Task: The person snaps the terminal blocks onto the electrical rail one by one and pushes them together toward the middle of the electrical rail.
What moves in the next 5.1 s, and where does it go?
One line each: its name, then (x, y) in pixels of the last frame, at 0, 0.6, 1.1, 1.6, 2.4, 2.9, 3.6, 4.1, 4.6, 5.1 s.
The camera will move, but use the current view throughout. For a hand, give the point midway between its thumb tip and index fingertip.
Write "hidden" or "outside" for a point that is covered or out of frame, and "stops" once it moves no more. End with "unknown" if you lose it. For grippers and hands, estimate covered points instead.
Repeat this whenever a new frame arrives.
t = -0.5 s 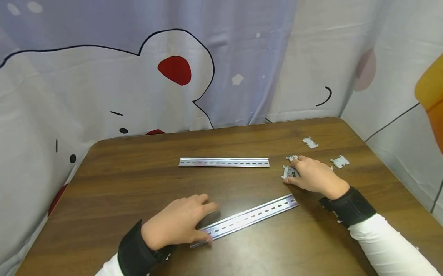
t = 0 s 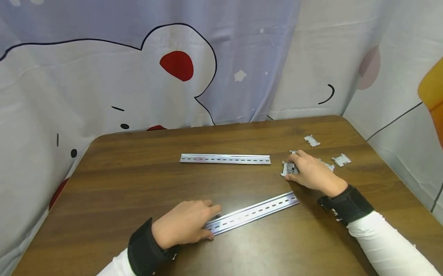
silver slotted metal rail: (246, 216) (244, 206) (244, 197) stops
gray terminal block: (289, 169) (289, 167) (291, 176) (288, 179) (288, 180) (288, 183) (287, 182) (266, 188) (245, 195) (237, 197)
left hand: (213, 227) (211, 216) (210, 208) (211, 209) (206, 210) stops
right hand: (282, 169) (285, 166) (287, 173) (283, 175) (282, 176) (280, 177) (283, 177) (263, 183) (242, 190) (235, 192)

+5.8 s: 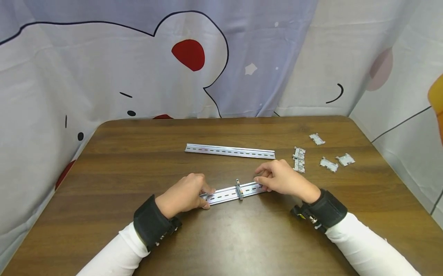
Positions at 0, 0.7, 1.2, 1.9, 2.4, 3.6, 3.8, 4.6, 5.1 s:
gray terminal block: (299, 166) (300, 166) (300, 166) (302, 168) (304, 175) (295, 180) (293, 179) stops
right hand: (252, 177) (292, 165) (298, 168) (298, 165) (296, 172) (287, 176) (287, 174) stops

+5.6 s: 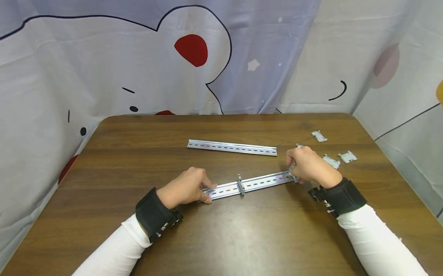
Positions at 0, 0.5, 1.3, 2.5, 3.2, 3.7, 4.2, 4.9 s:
gray terminal block: (293, 173) (293, 174) (294, 174) (289, 175) (284, 176) (279, 177) (274, 178) (266, 180)
right hand: (287, 169) (288, 169) (291, 170) (286, 170) (281, 171) (277, 172) (271, 174) (262, 176)

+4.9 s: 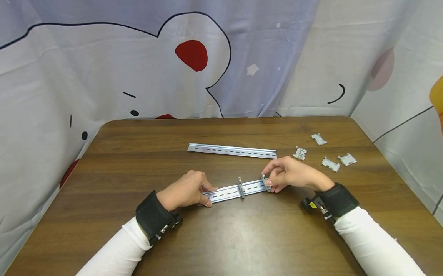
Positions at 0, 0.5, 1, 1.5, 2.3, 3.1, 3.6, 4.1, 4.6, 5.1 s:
gray terminal block: (266, 182) (259, 184) (255, 185) (247, 187) (244, 188) stops
right hand: (262, 179) (257, 179) (253, 180) (247, 183) (244, 188) (243, 188) (246, 191) (260, 188) (266, 180) (281, 165)

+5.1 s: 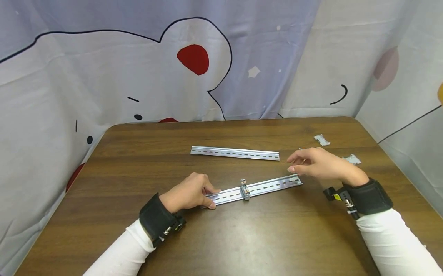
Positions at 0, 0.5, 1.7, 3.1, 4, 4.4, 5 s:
gray terminal block: hidden hidden (330, 166) (322, 179) (320, 180) (322, 175) (317, 173)
right hand: (284, 167) (299, 161) (320, 164) (317, 161) (312, 178) (313, 172) (310, 170)

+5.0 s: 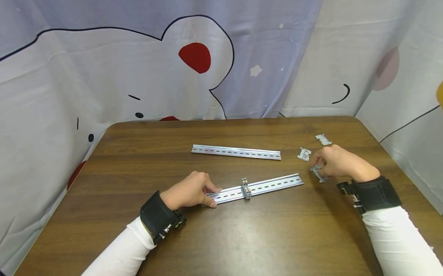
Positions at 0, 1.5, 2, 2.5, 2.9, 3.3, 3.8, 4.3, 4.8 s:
gray terminal block: (318, 172) (301, 177) (300, 177) (300, 177) (301, 177) (299, 177) (287, 180) (276, 181) (264, 182)
right hand: (312, 169) (294, 171) (295, 170) (293, 172) (297, 173) (296, 173) (283, 176) (272, 177) (261, 178)

